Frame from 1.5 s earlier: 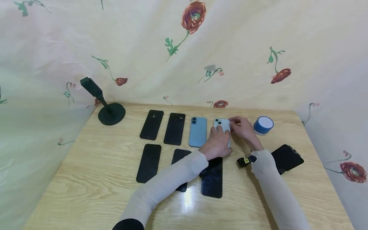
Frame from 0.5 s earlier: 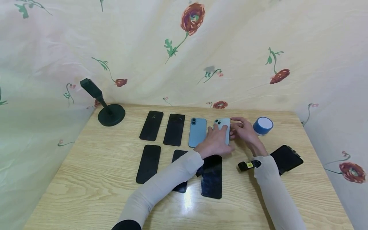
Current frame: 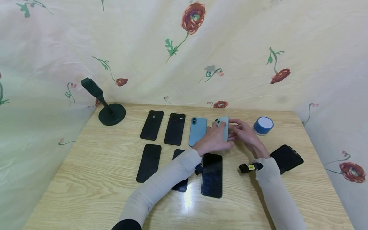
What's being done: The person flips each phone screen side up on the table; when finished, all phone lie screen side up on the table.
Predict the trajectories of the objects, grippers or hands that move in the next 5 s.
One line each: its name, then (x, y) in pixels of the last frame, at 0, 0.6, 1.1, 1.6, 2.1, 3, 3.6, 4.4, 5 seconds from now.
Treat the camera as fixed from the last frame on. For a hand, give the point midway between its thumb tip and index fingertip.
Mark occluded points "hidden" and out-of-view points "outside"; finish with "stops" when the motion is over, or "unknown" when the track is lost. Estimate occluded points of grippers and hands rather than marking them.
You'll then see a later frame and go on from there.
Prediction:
left hand: (236, 132) (234, 130) (232, 129) (229, 130) (225, 132) (223, 135) (225, 135) (225, 135) (214, 132)
right hand: (235, 123) (233, 126) (233, 130) (232, 130) (233, 130) (236, 132) (237, 133) (234, 129) (224, 126)

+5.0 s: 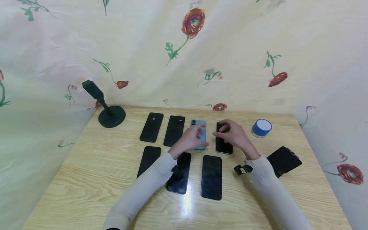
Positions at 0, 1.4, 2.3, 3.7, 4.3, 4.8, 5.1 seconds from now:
left hand: (213, 134) (210, 140) (209, 141) (212, 138) (212, 135) (211, 132) (210, 130)
right hand: (223, 128) (211, 123) (209, 124) (211, 124) (214, 122) (214, 124) (210, 128)

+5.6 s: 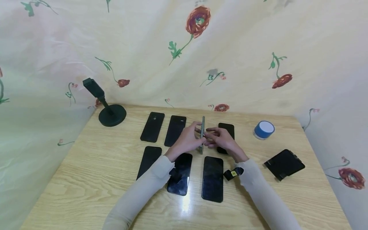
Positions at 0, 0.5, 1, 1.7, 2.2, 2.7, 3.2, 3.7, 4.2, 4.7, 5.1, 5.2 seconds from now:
left hand: (210, 130) (205, 129) (202, 130) (200, 132) (200, 133) (200, 133) (200, 137) (197, 134) (188, 134) (185, 135) stops
right hand: (212, 132) (211, 133) (211, 134) (212, 135) (213, 134) (213, 133) (213, 133) (207, 133) (199, 129) (193, 127) (190, 124) (190, 124)

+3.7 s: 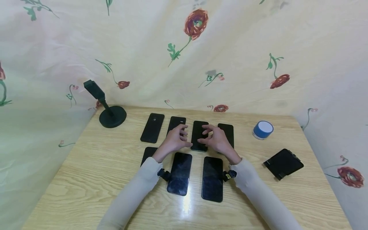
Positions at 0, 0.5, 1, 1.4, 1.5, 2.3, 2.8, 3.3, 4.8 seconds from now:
left hand: (196, 135) (188, 134) (184, 136) (184, 137) (184, 137) (187, 139) (187, 139) (187, 139) (185, 132)
right hand: (206, 133) (198, 130) (192, 127) (190, 125) (190, 124) (190, 122) (189, 122) (189, 123) (187, 128)

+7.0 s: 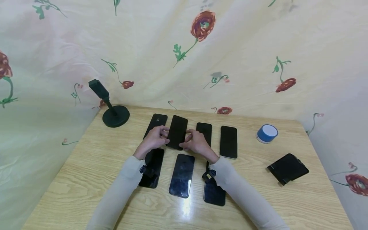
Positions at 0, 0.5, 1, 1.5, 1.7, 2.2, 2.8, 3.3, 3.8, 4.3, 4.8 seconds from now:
left hand: (175, 135) (175, 137) (175, 137) (176, 137) (175, 137) (168, 134) (162, 131) (163, 133) stops
right hand: (189, 137) (190, 138) (190, 138) (189, 136) (188, 134) (181, 130) (174, 125) (171, 122) stops

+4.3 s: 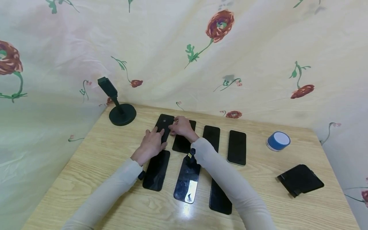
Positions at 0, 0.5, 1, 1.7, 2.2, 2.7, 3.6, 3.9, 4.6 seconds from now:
left hand: (171, 136) (171, 136) (169, 133) (170, 131) (169, 129) (164, 127) (158, 128) (157, 129) (157, 132)
right hand: (177, 123) (177, 123) (177, 120) (174, 124) (172, 128) (170, 131) stops

